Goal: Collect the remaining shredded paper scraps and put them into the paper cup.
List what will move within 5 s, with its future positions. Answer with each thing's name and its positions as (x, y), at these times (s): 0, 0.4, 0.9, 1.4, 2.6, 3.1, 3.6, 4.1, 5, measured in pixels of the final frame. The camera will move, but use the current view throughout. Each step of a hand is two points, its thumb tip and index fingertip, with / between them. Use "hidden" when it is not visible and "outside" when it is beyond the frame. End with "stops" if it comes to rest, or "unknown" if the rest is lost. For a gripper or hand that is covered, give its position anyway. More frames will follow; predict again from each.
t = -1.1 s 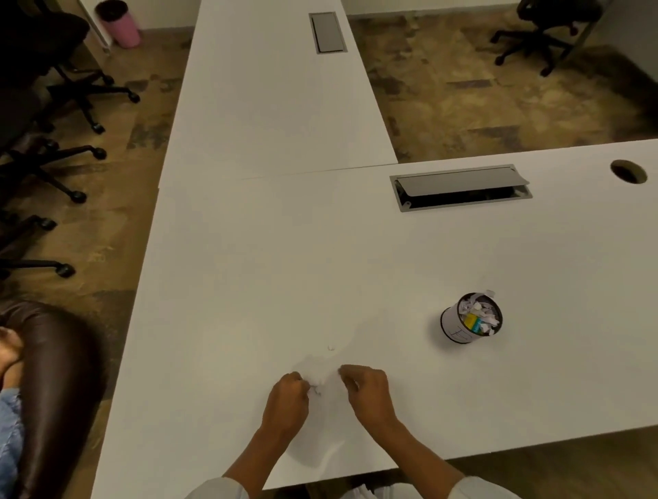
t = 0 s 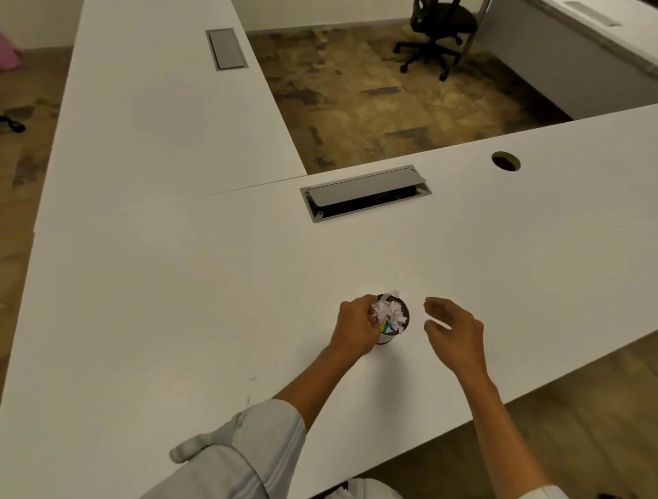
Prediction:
small white paper shreds: (250, 391) (250, 391) (250, 391) (207, 416) (361, 337) hidden hidden hidden hidden
tiny white paper scrap: hidden hidden hidden hidden hidden (261, 394) (261, 394) (246, 391) (387, 311)
left hand: (373, 323)/(377, 303) (280, 367)/(273, 342) (242, 450)/(232, 400) (241, 424)/(250, 418) (264, 376)/(270, 380) (357, 321)/(355, 301) (210, 402)/(212, 396) (194, 410)/(194, 409) (189, 386)/(186, 371)
right hand: (432, 326)/(428, 302) (351, 379)/(343, 367) (251, 438)/(256, 393) (251, 418)/(233, 395) (362, 339)/(364, 334) (419, 309)/(406, 299) (300, 383)/(292, 376) (270, 390)/(261, 394) (385, 310)/(387, 300)

